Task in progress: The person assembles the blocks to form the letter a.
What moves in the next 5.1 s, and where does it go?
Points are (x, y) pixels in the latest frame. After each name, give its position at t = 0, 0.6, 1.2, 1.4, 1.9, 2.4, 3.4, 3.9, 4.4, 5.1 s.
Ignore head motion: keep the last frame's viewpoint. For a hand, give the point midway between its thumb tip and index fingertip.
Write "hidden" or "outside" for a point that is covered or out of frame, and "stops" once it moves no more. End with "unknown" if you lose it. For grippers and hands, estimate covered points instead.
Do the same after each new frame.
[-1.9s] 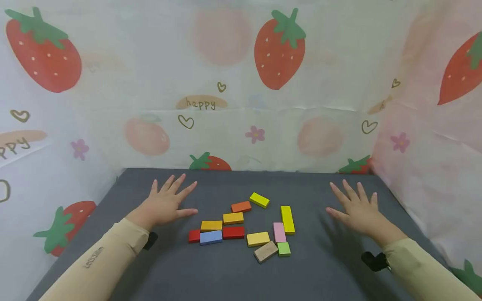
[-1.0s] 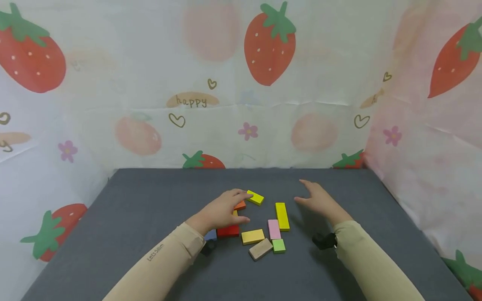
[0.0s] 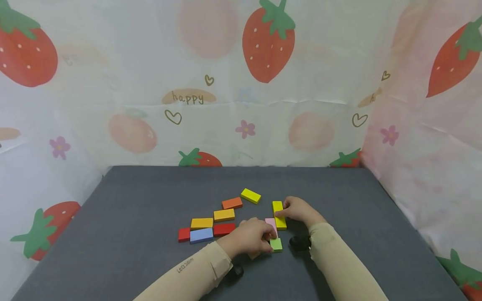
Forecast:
long yellow block: (279, 215) (279, 215) (276, 213) (275, 213) (277, 211) (289, 193) (296, 196) (295, 198) stops
green square block: (276, 245) (276, 249) (278, 252) (278, 251) (277, 245) (285, 222) (296, 217) stops
left hand: (270, 239) (270, 244) (272, 246) (272, 243) (270, 239) (279, 216) (288, 212) (286, 214) (289, 214) (289, 211)
right hand: (275, 208) (273, 209) (269, 208) (269, 208) (273, 205) (283, 189) (292, 192) (291, 194) (291, 196) (292, 198)

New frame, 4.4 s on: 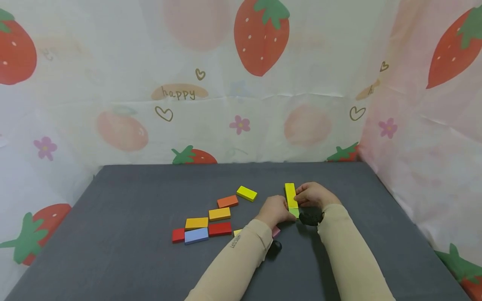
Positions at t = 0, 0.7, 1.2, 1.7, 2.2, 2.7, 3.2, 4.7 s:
pink block: (276, 231) (276, 231) (276, 231) (276, 231) (276, 231) (276, 231) (276, 231) (268, 219)
left hand: (286, 211) (286, 208) (287, 209) (287, 209) (276, 201) (260, 198) (256, 211) (258, 214)
right hand: (288, 193) (289, 195) (289, 198) (289, 199) (291, 192) (286, 194) (284, 201) (284, 203)

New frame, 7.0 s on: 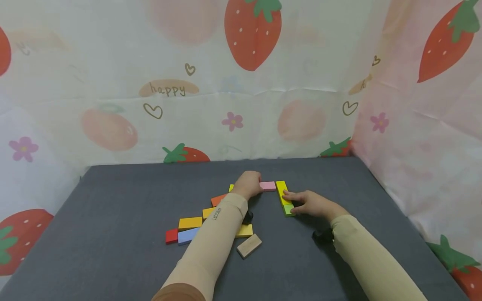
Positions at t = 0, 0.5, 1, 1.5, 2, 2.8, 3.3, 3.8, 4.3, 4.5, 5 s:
short bright yellow block: (231, 187) (231, 187) (231, 187) (231, 187) (231, 187) (241, 191) (242, 188) (246, 186) (250, 188) stops
left hand: (257, 185) (259, 184) (259, 185) (256, 179) (244, 178) (237, 186) (237, 188) (240, 185) stops

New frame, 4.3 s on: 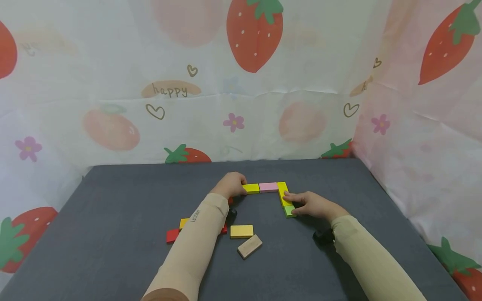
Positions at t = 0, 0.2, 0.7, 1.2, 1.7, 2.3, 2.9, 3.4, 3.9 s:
orange block: (230, 201) (230, 201) (230, 201) (230, 201) (230, 201) (221, 201) (222, 198) (236, 196) (260, 198)
left hand: (244, 188) (244, 188) (244, 187) (239, 185) (230, 189) (220, 196) (219, 196) (233, 195) (254, 196)

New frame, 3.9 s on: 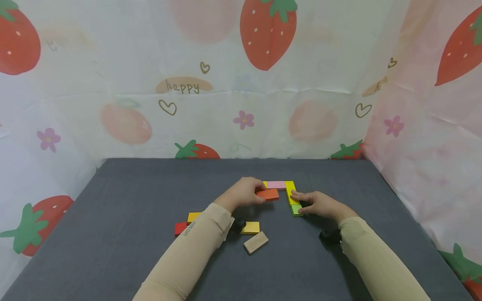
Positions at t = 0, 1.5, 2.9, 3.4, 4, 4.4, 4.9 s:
orange block: (268, 195) (281, 210) stops
left hand: (261, 194) (272, 206) (266, 194) (252, 209) (244, 221) (242, 222) (242, 216)

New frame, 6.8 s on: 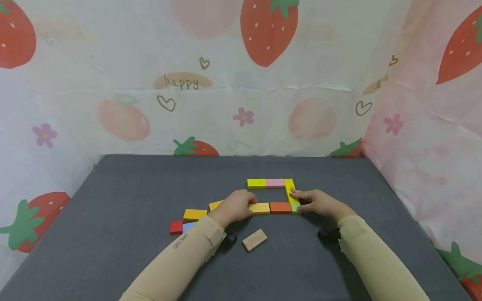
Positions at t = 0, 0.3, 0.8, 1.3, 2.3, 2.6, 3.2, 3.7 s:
left hand: (251, 205) (252, 205) (252, 205) (247, 200) (253, 233) (253, 234) (255, 235) (248, 227)

